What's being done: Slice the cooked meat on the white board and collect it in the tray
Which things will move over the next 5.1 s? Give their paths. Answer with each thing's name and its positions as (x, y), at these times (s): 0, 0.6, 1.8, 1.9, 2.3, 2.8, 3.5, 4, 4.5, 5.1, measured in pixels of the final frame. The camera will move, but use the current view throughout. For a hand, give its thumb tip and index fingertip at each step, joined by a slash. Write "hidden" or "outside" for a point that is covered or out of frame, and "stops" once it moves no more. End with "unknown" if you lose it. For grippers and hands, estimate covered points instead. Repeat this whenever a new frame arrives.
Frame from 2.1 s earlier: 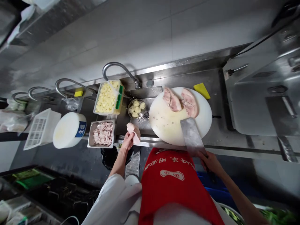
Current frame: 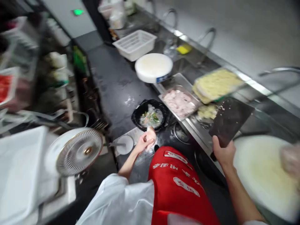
steel cleaver: (230, 122) (292, 206) outside outside outside outside (299, 198) outside outside outside
narrow piece of cooked pork: (150, 137) (271, 174) (295, 176) (285, 173) (271, 167) (282, 178) (269, 170) (266, 167) stops
left hand: (155, 139)/(153, 135) (269, 179)/(277, 171) (295, 181)/outside (286, 179)/(293, 175) (269, 172)/(283, 169) (292, 189)/(291, 186) (292, 189)/(285, 186) (288, 187)/(275, 183) (285, 186)/(276, 184) (285, 186)/(280, 184)
right hand: (224, 143)/(229, 142) outside outside outside outside outside outside/(299, 221) outside outside outside

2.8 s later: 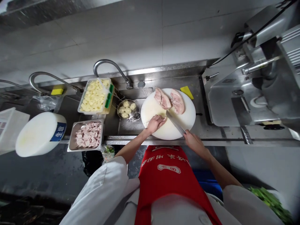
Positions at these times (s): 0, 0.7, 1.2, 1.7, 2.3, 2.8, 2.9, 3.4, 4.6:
steel cleaver: (176, 123) (171, 122) (170, 123) (173, 126) (165, 116) (169, 122) (171, 124) (164, 113) (170, 123)
right hand: (184, 135)/(185, 135) (179, 133)/(180, 133) (184, 140)/(181, 136) (187, 142)/(184, 140) (178, 129)/(176, 127) (183, 136)/(180, 134) (183, 137)/(180, 135) (175, 127)/(174, 123) (185, 139)/(181, 137)

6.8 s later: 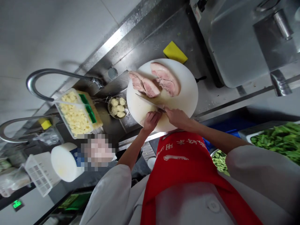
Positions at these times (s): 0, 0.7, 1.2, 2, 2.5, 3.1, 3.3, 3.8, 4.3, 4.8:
steel cleaver: (150, 103) (158, 113) (151, 108) (149, 103) (167, 121) (157, 115) (161, 118) (149, 110) (145, 105) (164, 121)
right hand: (169, 115)/(166, 109) (178, 127)/(174, 122) (172, 121)/(169, 113) (168, 116)/(165, 110) (188, 137)/(184, 134) (178, 130)/(176, 128) (181, 132)/(177, 130) (171, 124)/(168, 120) (166, 119)/(163, 116) (183, 136)/(180, 135)

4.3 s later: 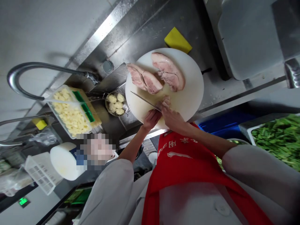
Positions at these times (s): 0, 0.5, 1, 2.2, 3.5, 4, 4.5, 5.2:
steel cleaver: (147, 102) (167, 118) (150, 100) (148, 104) (152, 110) (163, 118) (152, 109) (152, 108)
right hand: (170, 116)/(166, 113) (189, 134)/(185, 132) (171, 116)/(167, 109) (170, 119)/(167, 114) (176, 127)/(173, 124) (183, 135)/(179, 133) (175, 127)/(171, 124) (173, 125)/(170, 122)

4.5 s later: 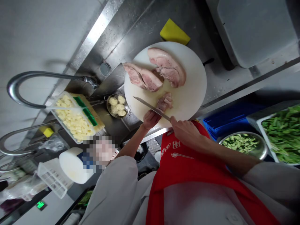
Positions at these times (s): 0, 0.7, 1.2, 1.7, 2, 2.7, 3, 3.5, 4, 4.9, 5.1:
steel cleaver: (152, 108) (153, 108) (162, 116) (154, 109) (149, 107) (146, 98) (155, 112) (144, 102) (153, 112) (145, 104) (147, 100)
left hand: (161, 117)/(160, 115) (160, 116)/(159, 114) (160, 117)/(159, 116) (160, 117)/(159, 115) (160, 117)/(158, 116) (159, 116)/(158, 114) (159, 117)/(158, 116) (158, 116)/(158, 114) (158, 117)/(157, 115) (155, 115)/(155, 113) (155, 114)/(155, 112)
right hand: (178, 125)/(174, 123) (177, 124)/(173, 121) (183, 132)/(179, 130) (176, 124)/(172, 121) (174, 123)/(170, 120) (164, 111)/(162, 108) (180, 131)/(176, 129) (164, 116)/(161, 114) (176, 129)/(173, 127) (166, 120)/(163, 117) (167, 119)/(164, 116)

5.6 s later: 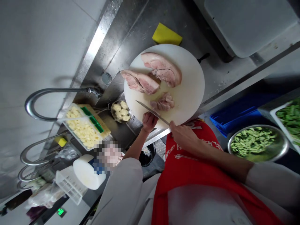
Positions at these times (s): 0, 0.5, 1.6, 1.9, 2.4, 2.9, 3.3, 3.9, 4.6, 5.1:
steel cleaver: (153, 112) (145, 104) (149, 112) (152, 113) (139, 102) (150, 112) (143, 107) (160, 102) (159, 108) (161, 110)
narrow piece of cooked pork: (150, 118) (150, 118) (150, 119) (149, 119) (149, 118) (149, 118) (150, 119) (160, 116) (160, 115) (159, 114)
left hand: (156, 116)/(155, 116) (155, 116)/(155, 114) (156, 116)/(155, 116) (155, 117)/(155, 117) (154, 116)/(154, 114) (156, 117)/(154, 117) (155, 116)/(154, 114) (163, 118)/(157, 112) (159, 116)/(160, 112) (159, 115)/(159, 111)
right hand: (179, 131)/(174, 129) (165, 118)/(163, 116) (170, 125)/(167, 123) (175, 132)/(172, 130) (160, 116)/(158, 114) (174, 132)/(171, 130) (166, 123)/(163, 120) (176, 114)/(177, 107) (179, 126)/(178, 120) (182, 125)/(182, 122)

